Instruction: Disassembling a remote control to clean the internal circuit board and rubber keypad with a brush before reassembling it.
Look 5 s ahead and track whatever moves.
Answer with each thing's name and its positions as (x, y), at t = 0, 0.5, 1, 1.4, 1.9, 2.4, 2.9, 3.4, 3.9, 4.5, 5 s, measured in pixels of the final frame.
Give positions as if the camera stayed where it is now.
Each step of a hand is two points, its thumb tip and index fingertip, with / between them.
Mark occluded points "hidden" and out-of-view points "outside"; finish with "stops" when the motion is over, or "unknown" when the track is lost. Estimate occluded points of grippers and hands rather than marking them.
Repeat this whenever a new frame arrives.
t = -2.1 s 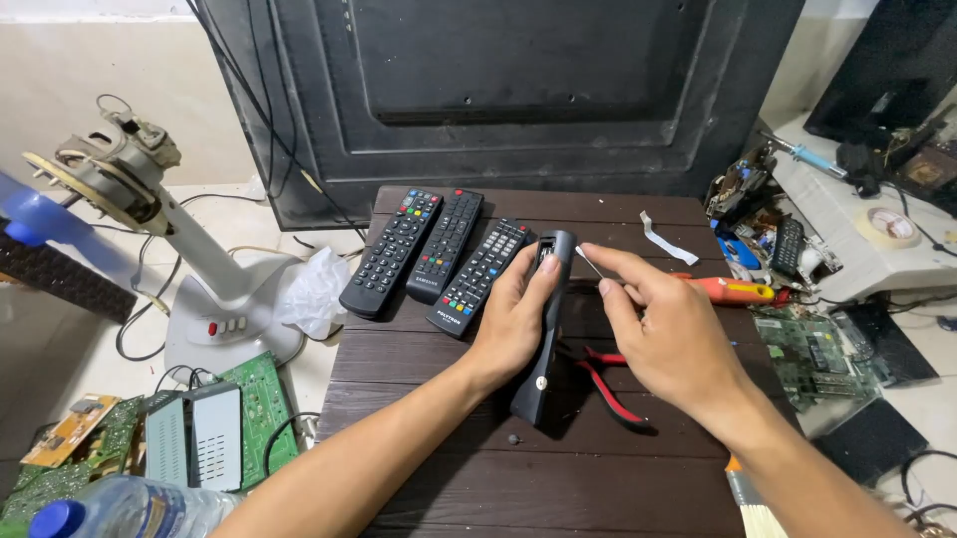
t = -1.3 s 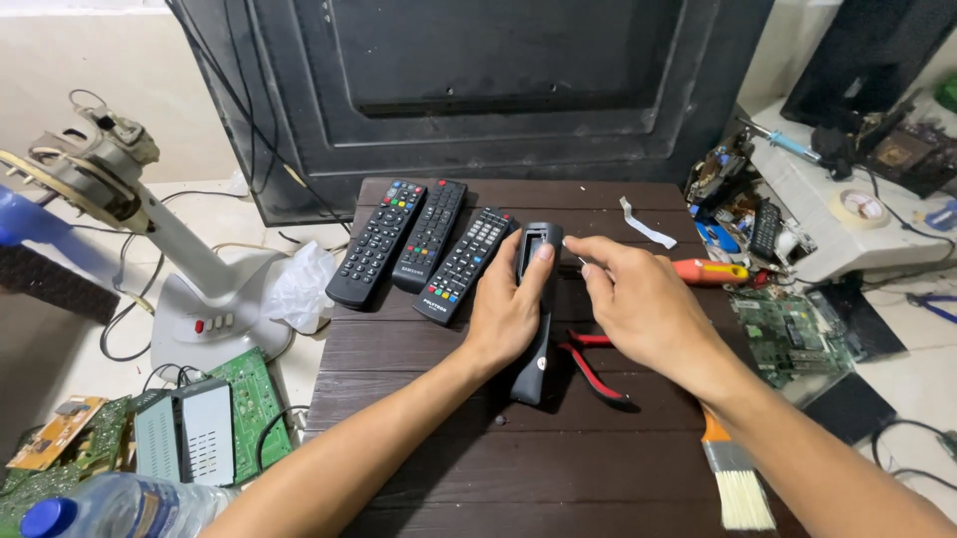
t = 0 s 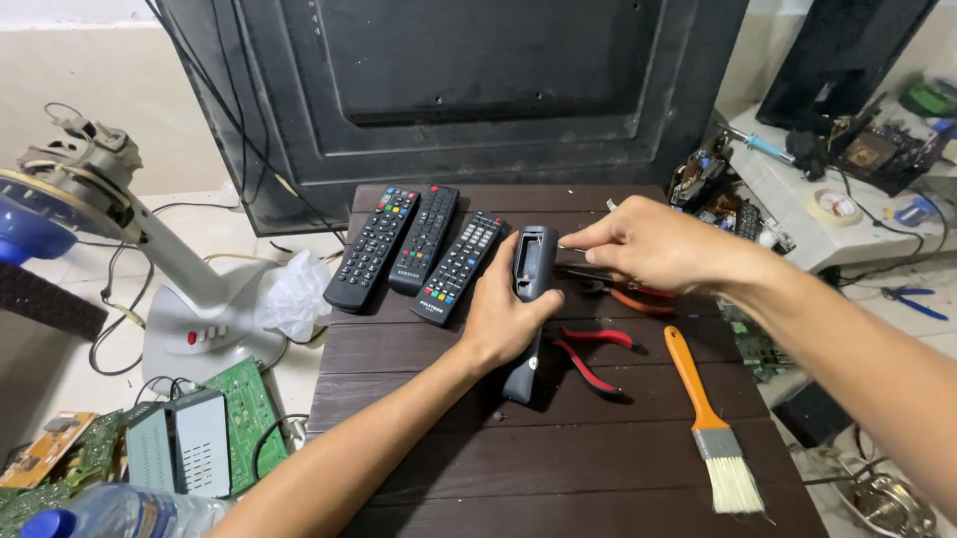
green-handled screwdriver: (579, 250) hidden hidden hidden (569, 270) (554, 301) (558, 316) (590, 366) (582, 402) (585, 391) (576, 387)
left hand: (556, 296)/(525, 234) (556, 294)/(524, 236) (516, 247)/(525, 236) (524, 252)/(528, 239) (531, 256)/(530, 240) (510, 246)/(524, 237) (499, 248)/(520, 230) (485, 239)/(518, 216) (484, 240)/(521, 218) (487, 245)/(527, 230) (491, 245)/(533, 239)
right hand: (593, 258)/(567, 248) (588, 265)/(558, 250) (572, 285)/(545, 259) (584, 279)/(559, 262) (588, 279)/(561, 268) (570, 311)/(540, 296) (569, 324)/(532, 306) (592, 373)/(558, 348) (601, 410)/(571, 395) (605, 407)/(573, 383) (606, 408)/(573, 378)

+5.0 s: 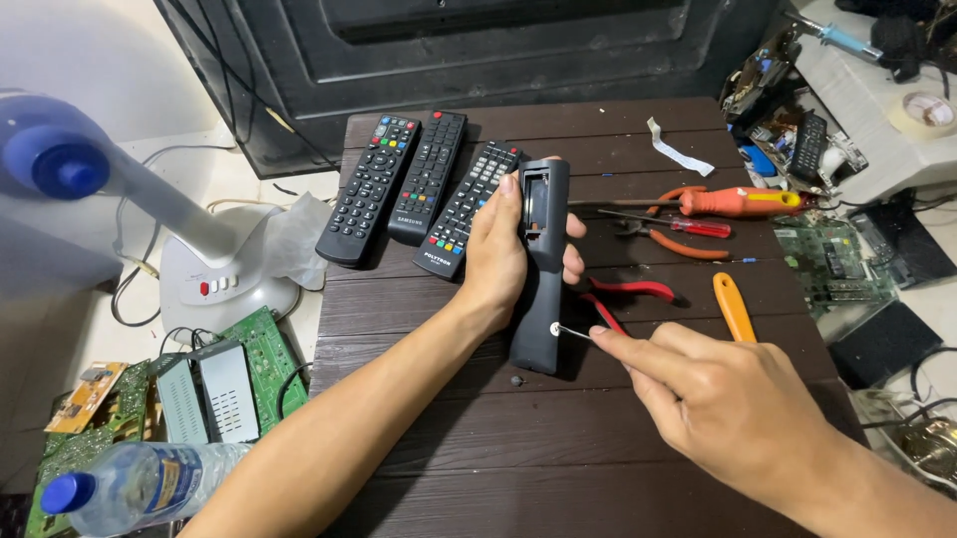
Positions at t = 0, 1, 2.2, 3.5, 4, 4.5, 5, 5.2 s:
black remote control casing (back shell): (541, 267) (584, 275) (597, 253) (568, 292) (565, 292) stops
remote front shell with rubber keypad: hidden (568, 295) (562, 269) (546, 284) (547, 283) (539, 281) (540, 280) (538, 273)
green-handled screwdriver: (606, 345) (723, 296) (648, 211) (689, 302) (665, 352) (601, 339) (656, 370) (652, 376)
left hand: (503, 176)/(555, 165) (589, 243)/(608, 169) (595, 217)/(608, 147) (597, 216)/(560, 178) (584, 203)/(573, 175) (561, 191)/(550, 167) (563, 188)/(548, 156) (558, 183)/(541, 151)
right hand: (641, 370)/(602, 335) (708, 314)/(684, 264) (723, 255)/(659, 202) (671, 313)/(612, 259) (654, 364)/(613, 308) (649, 391)/(603, 333) (649, 379)/(602, 343) (648, 386)/(602, 363)

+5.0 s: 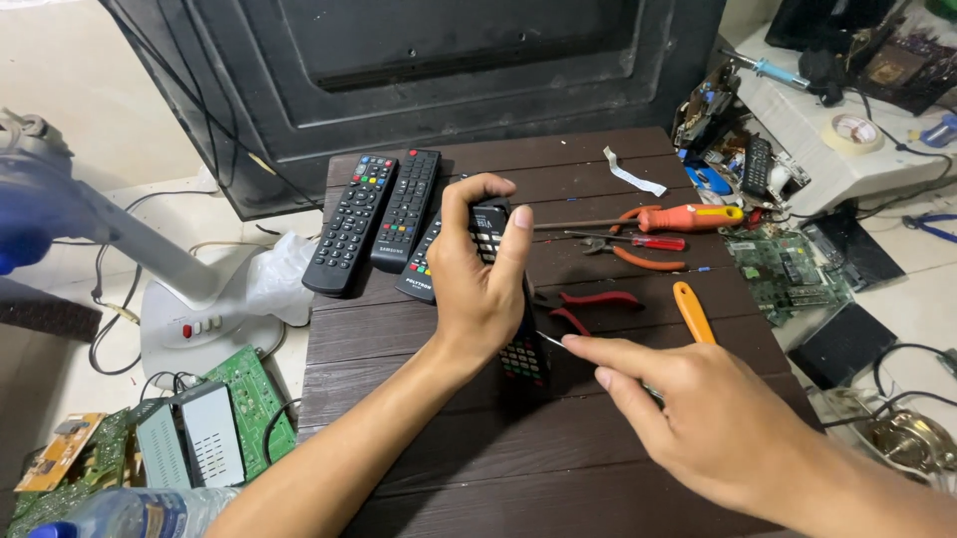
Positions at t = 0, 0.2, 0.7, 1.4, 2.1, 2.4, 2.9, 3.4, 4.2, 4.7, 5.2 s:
black remote control casing (back shell): (528, 306) (528, 303) (518, 294) (511, 285) (530, 285) (597, 283) (658, 301) (640, 281) (583, 249) (577, 250) (581, 263)
remote front shell with rubber keypad: (508, 299) (506, 293) (497, 289) (496, 281) (509, 273) (564, 298) (606, 307) (589, 280) (419, 214) (479, 258) (496, 272)
green and orange remote circuit board: hidden hidden hidden hidden hidden hidden hidden (643, 281) (581, 245) (577, 247) (580, 261)
green-handled screwdriver: (621, 375) (619, 382) (613, 372) (582, 378) (689, 392) (801, 342) (739, 314) (742, 317) (696, 287) (665, 291) (641, 294)
left hand: (522, 216)/(507, 188) (518, 212)/(500, 184) (503, 205)/(485, 183) (490, 201)/(473, 180) (548, 270)/(513, 184) (613, 331)/(579, 243) (652, 358)/(647, 256) (613, 316)/(616, 246) (356, 170)/(334, 131) (470, 191)/(458, 169) (478, 196)/(490, 169)
right hand: (615, 384)/(571, 354) (616, 392)/(574, 374) (632, 393)/(571, 347) (616, 405)/(577, 378) (672, 408)/(641, 378) (774, 342)/(754, 307) (650, 349)/(655, 269) (643, 336)/(675, 254) (632, 270)/(655, 222) (612, 283)/(619, 242) (624, 278)/(598, 263)

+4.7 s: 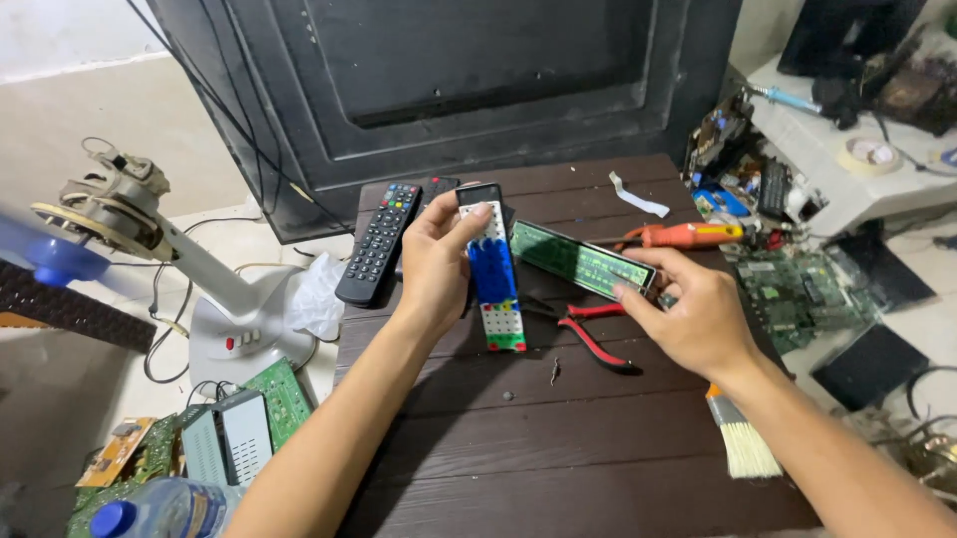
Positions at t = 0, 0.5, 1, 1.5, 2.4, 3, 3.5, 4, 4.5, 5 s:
remote front shell with rubber keypad: (492, 271) (507, 283) (496, 284) (504, 277) (500, 273) (502, 275) (503, 280) (508, 280) (501, 278) (501, 285)
green and orange remote circuit board: (582, 260) (582, 272) (567, 274) stops
green-handled screwdriver: (665, 300) (641, 302) hidden hidden hidden hidden hidden hidden hidden hidden
orange-handled paintbrush: (730, 409) (730, 409) (730, 409) (752, 401) (473, 423) (389, 294) (388, 276) (419, 264) (480, 380) (514, 355)
left hand: (484, 210)/(474, 191) (491, 214)/(503, 191) (448, 210)/(489, 174) (458, 207)/(505, 171) (456, 206)/(510, 179) (463, 206)/(519, 177) (478, 223)/(517, 174) (496, 220)/(519, 184) (475, 215)/(502, 172) (470, 216)/(501, 181)
right hand: (615, 294)/(622, 256) (625, 288)/(600, 274) (672, 268)/(677, 269) (756, 369)/(759, 320) (542, 411)/(494, 394) (522, 252)/(503, 237) (538, 236)/(525, 205) (539, 265)/(548, 247) (518, 390)/(521, 391) (548, 365)/(546, 344)

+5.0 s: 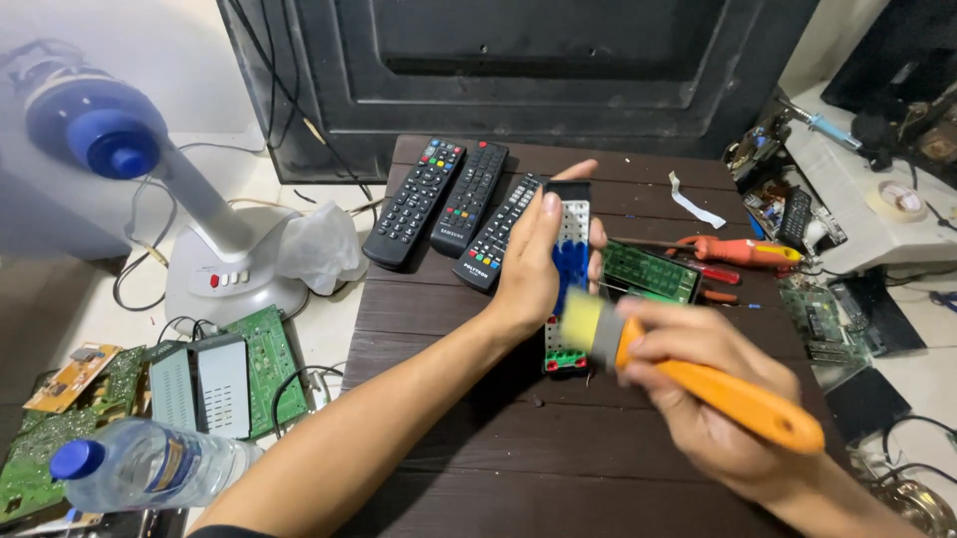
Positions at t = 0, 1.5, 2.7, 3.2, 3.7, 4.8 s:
remote front shell with rubber keypad: (568, 275) (587, 291) (590, 301) (586, 291) (576, 285) (556, 283)
orange-handled paintbrush: (665, 363) (636, 358) (641, 307) (674, 317) (648, 417) (675, 227)
left hand: (554, 195)/(589, 162) (528, 195)/(631, 177) (556, 212)/(640, 182) (544, 191)/(628, 170) (529, 188)/(607, 166) (595, 215)/(599, 182)
right hand: (630, 372)/(636, 349) (622, 387)/(607, 350) (638, 336)/(614, 296) (674, 338)/(647, 296) (630, 438)/(607, 402) (658, 240)/(649, 229)

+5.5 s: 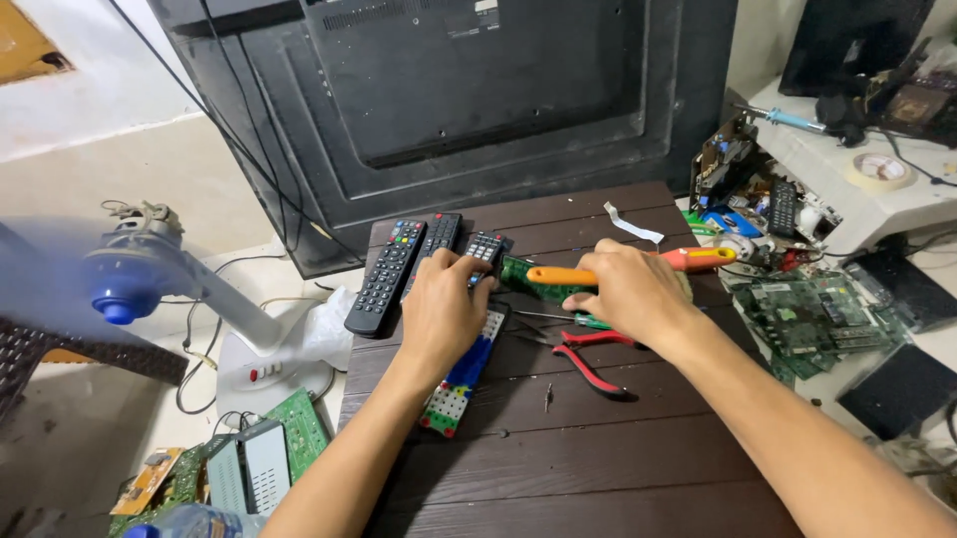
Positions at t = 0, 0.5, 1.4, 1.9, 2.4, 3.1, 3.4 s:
black remote control casing (back shell): (535, 281) (489, 277) (454, 275) (464, 283) (519, 270) (535, 280) (502, 271)
remote front shell with rubber keypad: (467, 359) (447, 402) stops
green and orange remote circuit board: (534, 278) (488, 274) (455, 270) (466, 278) (505, 271) (557, 261) (547, 296)
orange-handled paintbrush: (598, 278) (565, 292) (534, 355) (615, 293) (590, 293) (608, 288) (613, 291)
left hand: (488, 283)/(484, 275) (503, 263)/(523, 269) (453, 245)/(505, 230) (471, 247)/(520, 294) (539, 304)/(528, 245) (537, 294)/(532, 260) (487, 260)/(515, 275)
right hand: (578, 303)/(583, 276) (529, 286)/(537, 296) (490, 355)/(471, 339) (569, 257)/(561, 291) (538, 273)/(540, 278) (542, 277)/(552, 265) (567, 276)/(558, 253)

